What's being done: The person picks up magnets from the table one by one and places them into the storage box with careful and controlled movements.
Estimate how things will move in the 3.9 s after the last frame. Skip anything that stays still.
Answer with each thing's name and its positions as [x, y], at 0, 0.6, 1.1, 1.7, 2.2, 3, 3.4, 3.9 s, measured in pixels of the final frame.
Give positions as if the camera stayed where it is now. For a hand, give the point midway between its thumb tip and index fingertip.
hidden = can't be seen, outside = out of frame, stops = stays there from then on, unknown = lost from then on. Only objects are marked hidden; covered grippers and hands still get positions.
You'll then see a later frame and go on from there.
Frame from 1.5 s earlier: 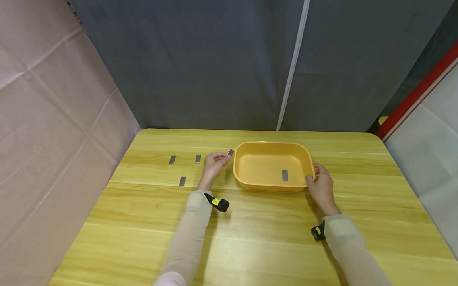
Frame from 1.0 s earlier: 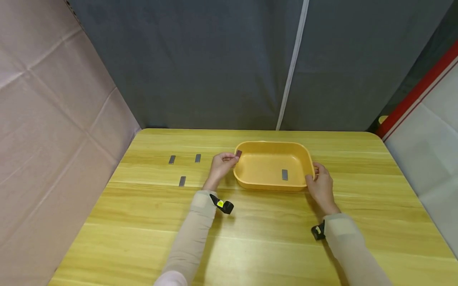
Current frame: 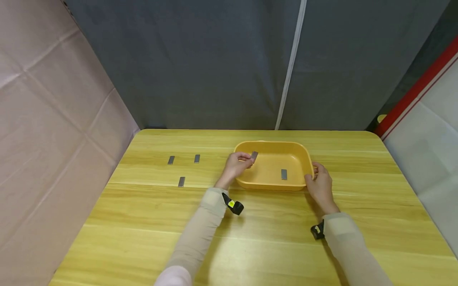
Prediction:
small gray rectangular magnet: [254, 156] [260, 156] [264, 155] [267, 159] [268, 164] stops
left hand: [252, 160] [258, 160] [262, 158] [264, 163] [265, 168] stops

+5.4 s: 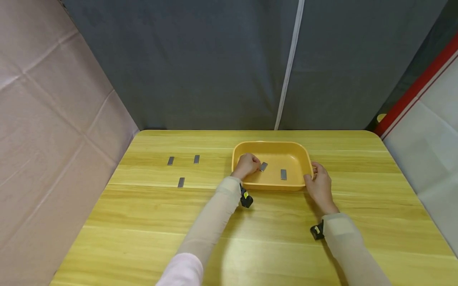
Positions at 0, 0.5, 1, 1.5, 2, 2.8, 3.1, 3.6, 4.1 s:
left hand: [260, 166] [259, 159] [255, 156] [237, 157] [226, 163] [201, 171] [193, 173] [187, 175] [182, 181]

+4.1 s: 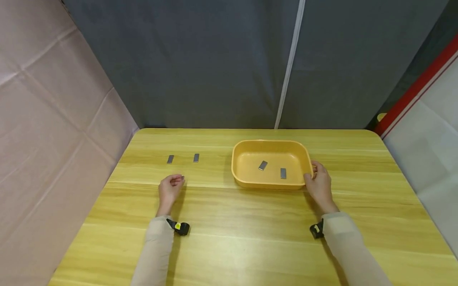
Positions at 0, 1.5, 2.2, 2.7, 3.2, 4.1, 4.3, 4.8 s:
small gray rectangular magnet: [182, 180] [181, 181] [182, 181] [181, 181] [189, 181] [200, 180] [201, 178] [204, 175]
left hand: [181, 179] [179, 183] [179, 184] [180, 185] [186, 184] [196, 182] [198, 182] [201, 178]

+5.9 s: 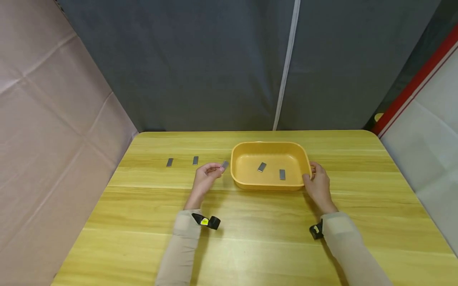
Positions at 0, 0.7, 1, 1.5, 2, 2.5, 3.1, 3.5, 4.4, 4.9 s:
small gray rectangular magnet: [225, 165] [233, 166] [235, 166] [239, 167] [244, 168] [250, 168] [252, 172] [253, 175] [253, 181] [253, 182]
left hand: [222, 168] [230, 169] [232, 169] [236, 169] [240, 170] [246, 170] [249, 173] [250, 175] [252, 179] [252, 180]

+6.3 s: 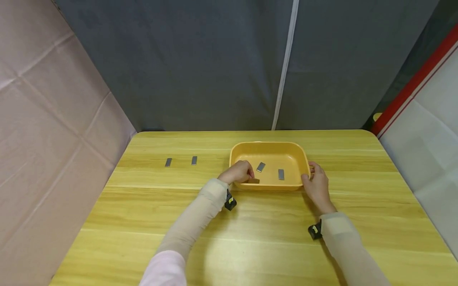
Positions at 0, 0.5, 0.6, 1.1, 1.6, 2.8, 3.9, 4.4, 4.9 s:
left hand: [251, 179] [250, 179] [250, 180] [251, 181] [250, 181] [253, 167] [227, 158] [218, 162] [209, 161]

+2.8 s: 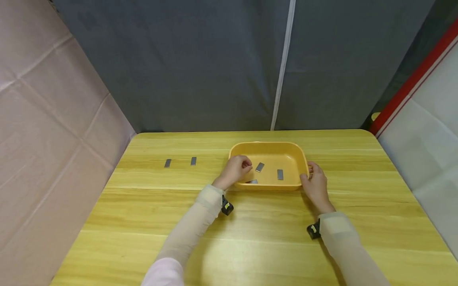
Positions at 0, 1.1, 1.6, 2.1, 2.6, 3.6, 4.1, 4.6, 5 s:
left hand: [252, 167] [226, 158] [217, 162] [208, 162] [198, 162] [191, 164] stops

